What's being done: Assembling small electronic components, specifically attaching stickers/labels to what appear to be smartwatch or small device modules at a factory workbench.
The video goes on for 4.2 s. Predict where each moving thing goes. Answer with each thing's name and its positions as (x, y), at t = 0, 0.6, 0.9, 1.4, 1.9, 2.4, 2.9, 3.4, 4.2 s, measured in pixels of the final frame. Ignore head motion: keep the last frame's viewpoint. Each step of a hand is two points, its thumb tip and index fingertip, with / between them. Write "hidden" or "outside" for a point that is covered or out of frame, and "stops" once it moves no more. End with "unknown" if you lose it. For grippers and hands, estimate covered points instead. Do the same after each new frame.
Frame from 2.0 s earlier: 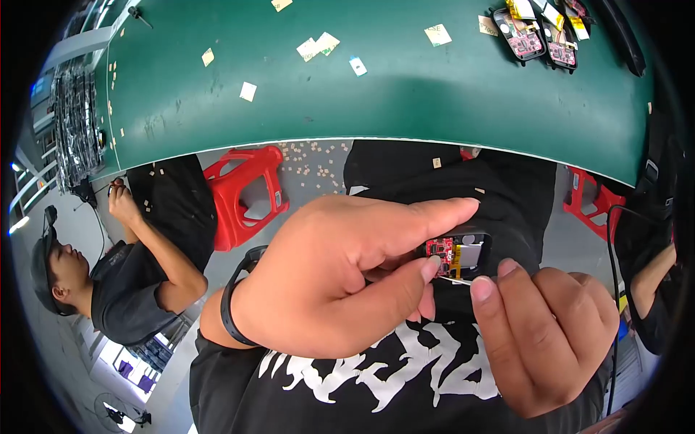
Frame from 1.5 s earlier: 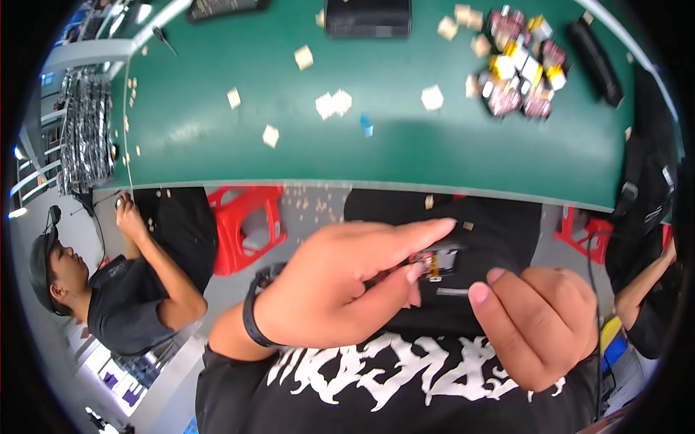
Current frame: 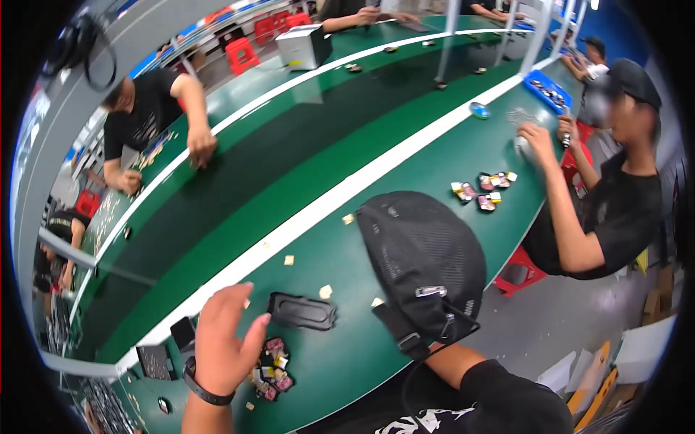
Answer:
black watch module with red circuit board: hidden hidden hidden (265, 385) (268, 388) (259, 416) (256, 417) (264, 424) (271, 432)
left hand: (259, 319)/(245, 287) outside (279, 399)/(252, 394) (268, 397)/(250, 388) (277, 394)/(250, 379) (267, 420)/(243, 409) (252, 427)/(255, 413) (259, 433)/(253, 414) outside/(273, 426)
right hand: (390, 309)/(392, 303) (397, 313)/(396, 307) (438, 368)/(434, 360) (545, 333)/(539, 331) (504, 355)/(501, 353) outside/(285, 431) (273, 428)/(266, 420) (283, 430)/(288, 425) outside

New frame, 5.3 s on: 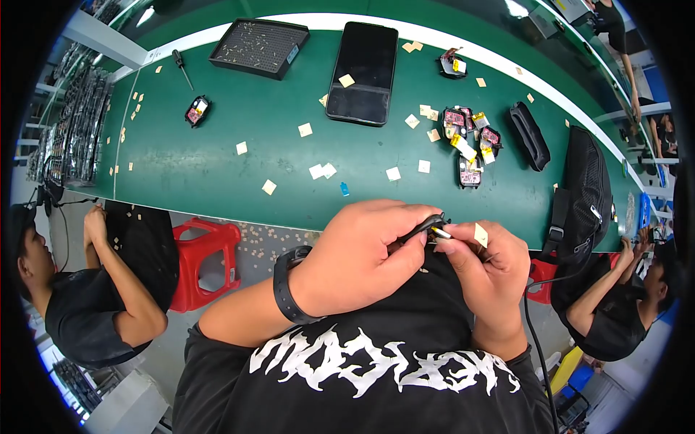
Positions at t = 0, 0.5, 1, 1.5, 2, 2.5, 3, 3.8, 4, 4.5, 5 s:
black watch module with red circuit board: (424, 228) (433, 241) (429, 241) (423, 243) (430, 262) (426, 258) (242, 150) (229, 124) stops
black watch module with red circuit board: (469, 173) (469, 173) (469, 173) (469, 173) (469, 173) (469, 173) (469, 177) (423, 209) (427, 215) (420, 223) (429, 243)
thin metal tweezers: hidden hidden hidden hidden hidden (471, 285) (465, 277) (455, 265) (462, 266) hidden hidden
beige square sticker backing: (481, 235) (496, 244) (511, 254) (471, 258) (486, 276) hidden hidden hidden hidden hidden hidden
left hand: (417, 240)/(439, 215) (418, 256)/(449, 225) (424, 255)/(440, 232) (427, 245)/(426, 250) (401, 281)/(443, 240) (407, 277)/(438, 231) (245, 158)/(243, 142) (420, 219)/(426, 201) (424, 230)/(428, 208) (424, 237)/(429, 217) (430, 260)/(434, 240)
right hand: (439, 243)/(449, 230) (433, 242)/(457, 220) (466, 260)/(475, 244) (434, 263)/(440, 238) (466, 281)/(476, 266) (439, 299)/(460, 273) (455, 187)/(481, 180) (454, 244)/(452, 237) (442, 242)/(453, 242) (455, 242)/(469, 240) (443, 243)/(446, 233)

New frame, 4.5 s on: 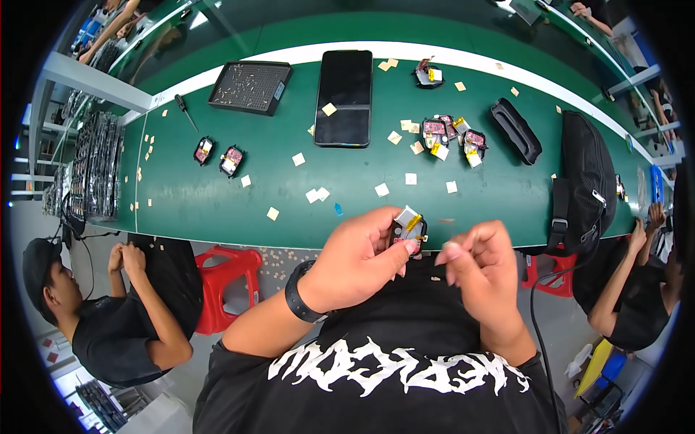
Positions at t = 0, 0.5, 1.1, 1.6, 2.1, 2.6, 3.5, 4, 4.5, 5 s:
black watch module with red circuit board: (408, 233) (414, 252) (421, 260) (423, 261) (424, 263) (432, 264) (424, 271) (426, 278) (433, 281) (405, 282)
beige square sticker backing: hidden hidden (457, 263) (467, 266) (478, 269) hidden hidden (463, 296) (438, 341) (403, 330)
left hand: (413, 246)/(420, 226) (422, 267)/(425, 248) (415, 272)/(423, 253) (420, 275)/(427, 258) (422, 272)/(434, 261) (421, 270)/(432, 262) (417, 280)/(439, 263) (418, 291)/(441, 266) (414, 299)/(439, 270) (396, 300)/(414, 285)
right hand: (444, 247)/(459, 244) (431, 250)/(433, 240) (440, 267)/(443, 262) (436, 262)/(440, 255) (446, 274)/(453, 265) (447, 273)/(449, 263) (455, 272)/(453, 250) (444, 293)/(435, 270) (451, 313)/(439, 296) (424, 308)/(413, 298)

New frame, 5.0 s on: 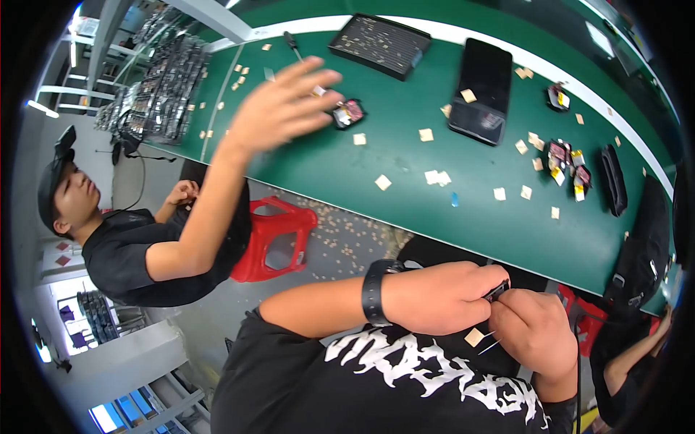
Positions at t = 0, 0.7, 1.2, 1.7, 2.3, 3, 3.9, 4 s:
black watch module with red circuit board: (497, 291) (326, 101) (311, 93) hidden hidden hidden hidden hidden
black watch module with red circuit board: (582, 179) (582, 179) (582, 179) (594, 200) (543, 220) (547, 233) (559, 256) (561, 258)
thin metal tweezers: hidden hidden hidden hidden (553, 265) (544, 297) (550, 294) (551, 294)
left hand: (479, 306)/(496, 295) (320, 89)/(324, 94) (318, 27)/(323, 42) (376, 17)/(379, 0) (522, 224)/(531, 215) (521, 235)/(526, 218) (533, 254)/(542, 236) (534, 257)/(544, 240)
right hand: (499, 321)/(495, 308) (556, 249)/(561, 246) (566, 204)/(591, 188) (574, 213)/(589, 201) (554, 261)/(553, 246) (550, 270)/(552, 265) (538, 290)/(555, 274) (538, 294)/(555, 275)

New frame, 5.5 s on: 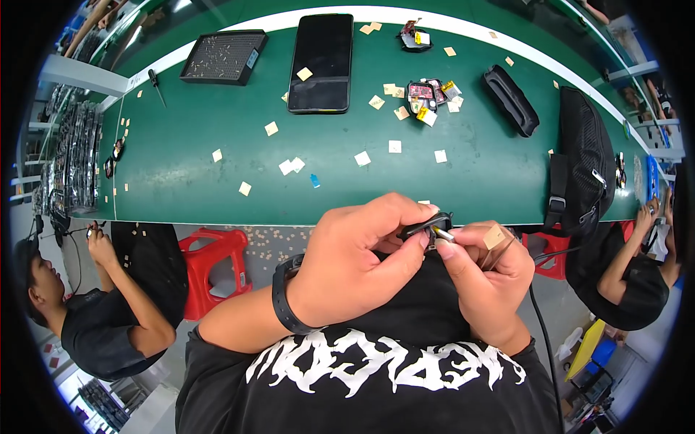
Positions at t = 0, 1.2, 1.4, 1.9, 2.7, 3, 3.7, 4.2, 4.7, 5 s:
black watch module with red circuit board: (426, 227) (397, 222) (280, 124) (250, 92) (219, 59) stops
black watch module with red circuit board: (420, 95) (420, 95) (420, 95) (416, 139) (372, 193) (372, 196) (388, 203) (402, 209) (409, 206) (415, 218)
thin metal tweezers: (494, 256) hidden hidden hidden (426, 274) (415, 267) (424, 252) (459, 225) (462, 226) (464, 221)
beige square sticker backing: (493, 237) (425, 206) (425, 206) (425, 206) (425, 206) (425, 206) (425, 206) hidden hidden hidden
beige square sticker backing: hidden hidden hidden hidden hidden hidden hidden (445, 187) (461, 200) (478, 196)
left hand: (418, 239)/(428, 214) (389, 208)/(398, 208) (270, 121)/(274, 115) (266, 55)/(256, 28) (371, 202)/(377, 175) (371, 202)/(376, 179) (379, 201)/(395, 183) (397, 217)/(403, 198) (400, 220)/(411, 201) (402, 235)/(415, 210)
right hand: (442, 249)/(447, 241) (428, 227)/(432, 210) (435, 146)/(451, 117) (439, 177)/(429, 156) (431, 249)/(426, 280) (414, 260)/(421, 252) (417, 234)/(438, 233) (424, 220)/(427, 209) (423, 220)/(424, 212) (423, 220)/(443, 216)

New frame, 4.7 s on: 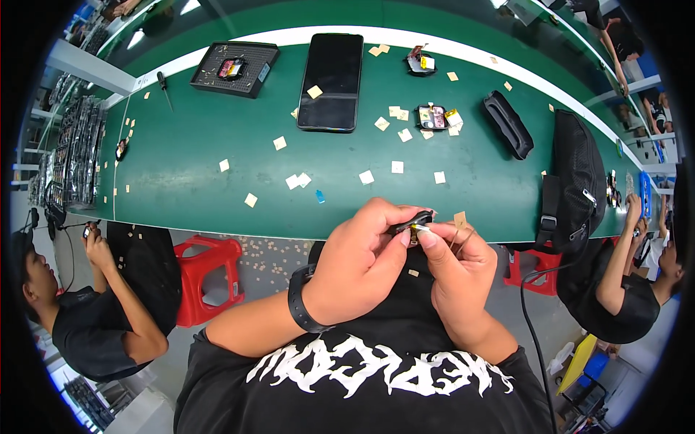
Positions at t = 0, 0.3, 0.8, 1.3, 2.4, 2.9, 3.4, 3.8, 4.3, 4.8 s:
black watch module with red circuit board: (231, 68) (231, 68) (231, 68) (231, 68) (231, 68) (234, 66) (229, 61) (207, 131) (202, 126) (231, 179)
black watch module with red circuit board: (412, 225) (418, 235) (404, 233) (305, 137) (159, 149) (150, 151) stops
black watch module with red circuit board: (432, 116) (432, 116) (432, 116) (431, 124) (413, 175) (407, 224) (416, 221) (417, 218) (421, 213) (422, 216)
beige square sticker backing: (459, 219) (476, 216) (457, 191) hidden hidden hidden hidden hidden hidden hidden
left hand: (402, 237)/(413, 220) (403, 251)/(416, 228) (390, 249)/(403, 216) (295, 146)/(300, 126) (180, 134)/(164, 123) (246, 71)/(227, 48) (238, 71)/(232, 44) (213, 82)/(203, 61) (213, 134)/(205, 107) (213, 199)/(240, 129)
right hand: (423, 238)/(424, 229) (424, 237)/(442, 234) (434, 216)/(445, 210) (433, 143)/(443, 116) (415, 194)/(432, 170) (401, 241)/(424, 221) (411, 240)/(432, 220) (409, 239)/(430, 217) (419, 232)/(439, 212) (421, 235)/(440, 214)

